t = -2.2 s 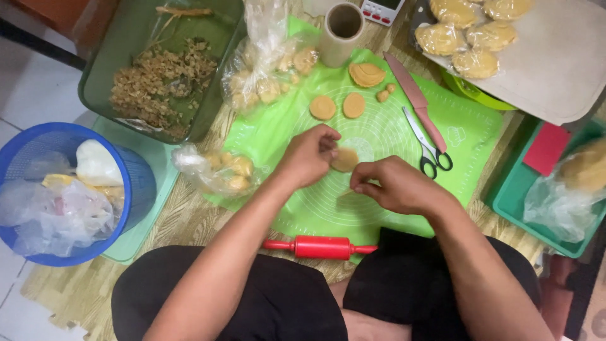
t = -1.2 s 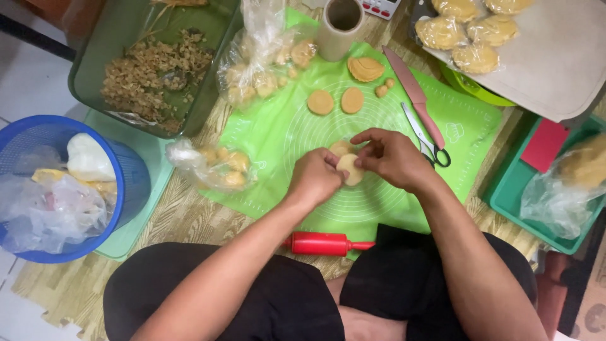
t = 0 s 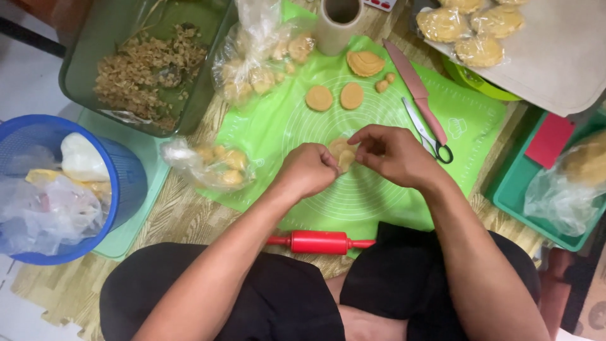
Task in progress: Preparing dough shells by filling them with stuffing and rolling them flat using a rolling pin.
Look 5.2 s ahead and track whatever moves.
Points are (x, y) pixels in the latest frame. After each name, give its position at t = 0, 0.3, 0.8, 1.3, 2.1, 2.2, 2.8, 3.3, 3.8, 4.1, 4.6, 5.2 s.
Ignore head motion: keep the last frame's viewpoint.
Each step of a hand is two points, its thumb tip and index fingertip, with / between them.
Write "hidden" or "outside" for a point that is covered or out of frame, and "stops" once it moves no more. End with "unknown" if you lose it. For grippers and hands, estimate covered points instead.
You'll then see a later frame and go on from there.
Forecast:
red rolling pin: (319, 242) (319, 242) (319, 242) (319, 242) (319, 242) (319, 242) (319, 242) (318, 235) (339, 170) (340, 162) (349, 144) (354, 141)
left hand: (329, 174)/(337, 174) (338, 181)/(343, 183) (332, 176)/(335, 177) (327, 162)/(328, 162) (329, 153)/(318, 156) (329, 151)/(316, 155) (321, 135)/(315, 142) (313, 162)/(316, 170) (297, 161)/(301, 162) (298, 153)/(299, 152) (305, 141)/(304, 137) (308, 137)/(307, 136)
right hand: (362, 161)/(353, 147) (361, 167)/(348, 147) (360, 165)/(358, 161) (354, 150)/(349, 139) (364, 143)/(359, 138) (358, 151)/(354, 142) (349, 164)/(351, 147) (360, 229)/(358, 231) (378, 180)/(375, 181) (375, 174)/(379, 170) (384, 154)/(384, 147) (393, 146)/(390, 144)

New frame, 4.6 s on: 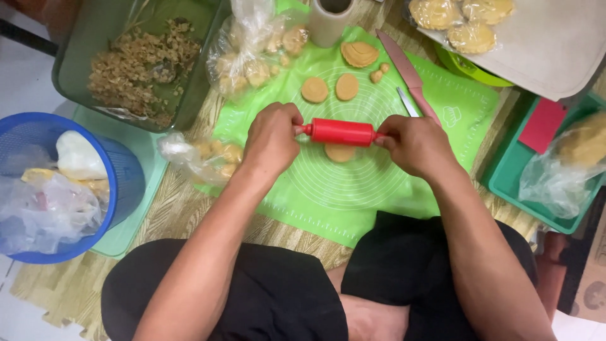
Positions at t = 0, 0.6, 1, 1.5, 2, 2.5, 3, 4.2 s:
red rolling pin: (342, 133) (346, 129) (339, 155) (344, 150) (344, 154) (350, 153) (346, 132) (332, 147)
left hand: (299, 132)/(297, 128) (302, 128)/(301, 127) (294, 154)/(295, 151) (296, 162)/(298, 158) (299, 164)/(300, 162) (299, 156)/(303, 155) (301, 133)/(300, 128) (287, 125)/(298, 131)
right hand: (379, 143)/(378, 137) (387, 135)/(385, 133) (375, 165)/(374, 163) (382, 151)/(380, 145) (385, 151)/(375, 147) (389, 158)/(385, 155) (380, 140)/(379, 137) (361, 176)/(360, 174)

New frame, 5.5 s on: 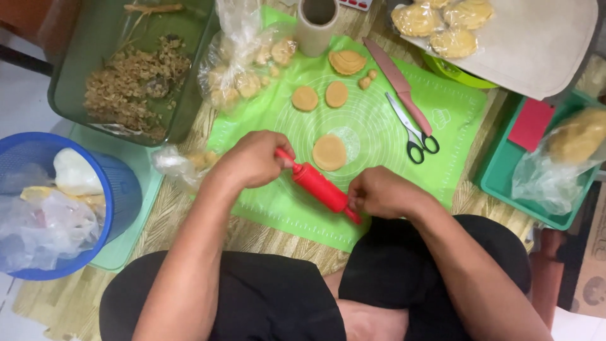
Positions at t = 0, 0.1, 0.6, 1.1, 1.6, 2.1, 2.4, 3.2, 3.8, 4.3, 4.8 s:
red rolling pin: (320, 187) (320, 185) (317, 191) (312, 195) (303, 203) (310, 196) (308, 195) (292, 209) stops
left hand: (282, 167)/(286, 166) (286, 163)/(286, 163) (290, 166)/(297, 162) (296, 179)/(296, 162) (283, 194)/(290, 170) (288, 197)/(294, 176) (288, 195)/(292, 176) (267, 181)/(285, 179) (273, 180)/(284, 178) (271, 178)/(282, 176) (268, 178)/(282, 177)
right hand: (357, 204)/(355, 209) (357, 203)/(357, 208) (331, 211)/(329, 192) (328, 198)/(310, 172) (337, 222)/(327, 217) (338, 210)/(306, 193) (337, 208)/(310, 198) (335, 201)/(338, 207) (331, 168)/(326, 165) (332, 168)/(328, 164) (329, 170)/(331, 164)

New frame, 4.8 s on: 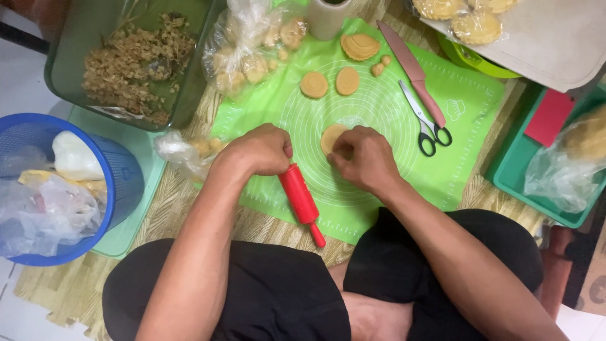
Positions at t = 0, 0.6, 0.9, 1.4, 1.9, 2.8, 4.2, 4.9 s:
red rolling pin: (298, 194) (298, 197) (306, 195) (334, 130) (336, 131) (341, 136) (333, 125) (331, 124)
left hand: (272, 165)/(286, 165) (289, 175)/(291, 164) (294, 166)/(291, 163) (298, 106)/(297, 98) (292, 124)/(285, 118) (301, 116)/(299, 107) (297, 154)/(282, 154) (283, 142)/(280, 148)
right hand: (335, 158)/(337, 152) (341, 147)/(359, 132) (346, 232)/(348, 227) (375, 151)/(371, 147) (378, 140)/(376, 136) (377, 159)/(379, 160) (365, 101)/(357, 95) (372, 110)/(371, 106)

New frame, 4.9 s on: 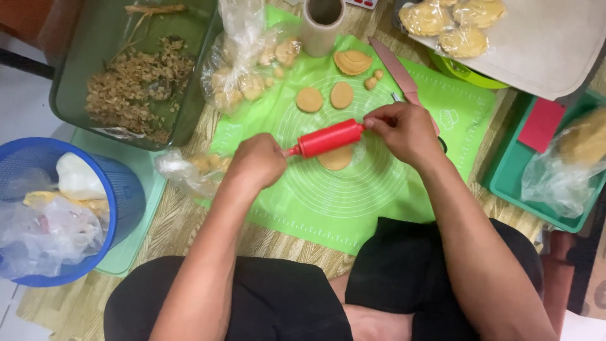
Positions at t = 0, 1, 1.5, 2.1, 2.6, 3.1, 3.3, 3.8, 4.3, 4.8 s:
red rolling pin: (329, 138) (337, 166) (341, 177) (322, 182) (340, 154) (349, 117) (345, 136) (350, 167) (344, 146) (338, 117)
left hand: (283, 157)/(280, 163) (286, 178)/(281, 164) (284, 180)/(286, 172) (280, 165)/(280, 159) (300, 136)/(293, 126) (302, 124)/(292, 119) (295, 154)/(289, 154) (312, 196)/(299, 187) (293, 166)/(288, 160) (284, 131)/(281, 126)
right hand: (370, 124)/(368, 120) (374, 173)/(379, 167) (380, 191)/(379, 182) (352, 205)/(354, 201) (373, 174)/(372, 173) (389, 121)/(385, 116) (384, 130)/(378, 127) (388, 150)/(380, 155) (383, 142)/(376, 134) (374, 111)/(368, 110)

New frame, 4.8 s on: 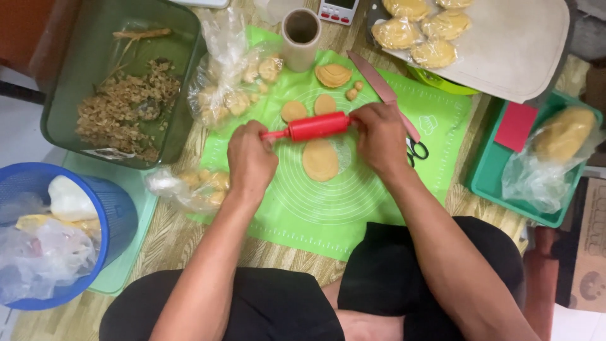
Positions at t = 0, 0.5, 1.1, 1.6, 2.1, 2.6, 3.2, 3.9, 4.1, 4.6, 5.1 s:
red rolling pin: (319, 126) (330, 161) (310, 169) (307, 166) (295, 185) (323, 154) (330, 130) (310, 145) (308, 142) (318, 146) (325, 146)
left hand: (268, 142)/(265, 137) (286, 139)/(305, 119) (284, 140)/(281, 130) (269, 147)/(276, 131) (262, 162)/(263, 163) (284, 149)/(277, 139) (284, 154)/(279, 150) (277, 177)/(269, 180) (274, 179)/(267, 180) (271, 139)/(265, 130) (281, 139)/(277, 135)
right hand: (354, 118)/(347, 117) (353, 196)/(353, 192) (332, 202)/(334, 201) (337, 196)/(338, 193) (324, 209)/(326, 209) (360, 168)/(356, 166) (367, 120)/(364, 117) (343, 120)/(329, 120) (338, 118)/(327, 117) (360, 161)/(360, 159) (363, 156)/(361, 155)

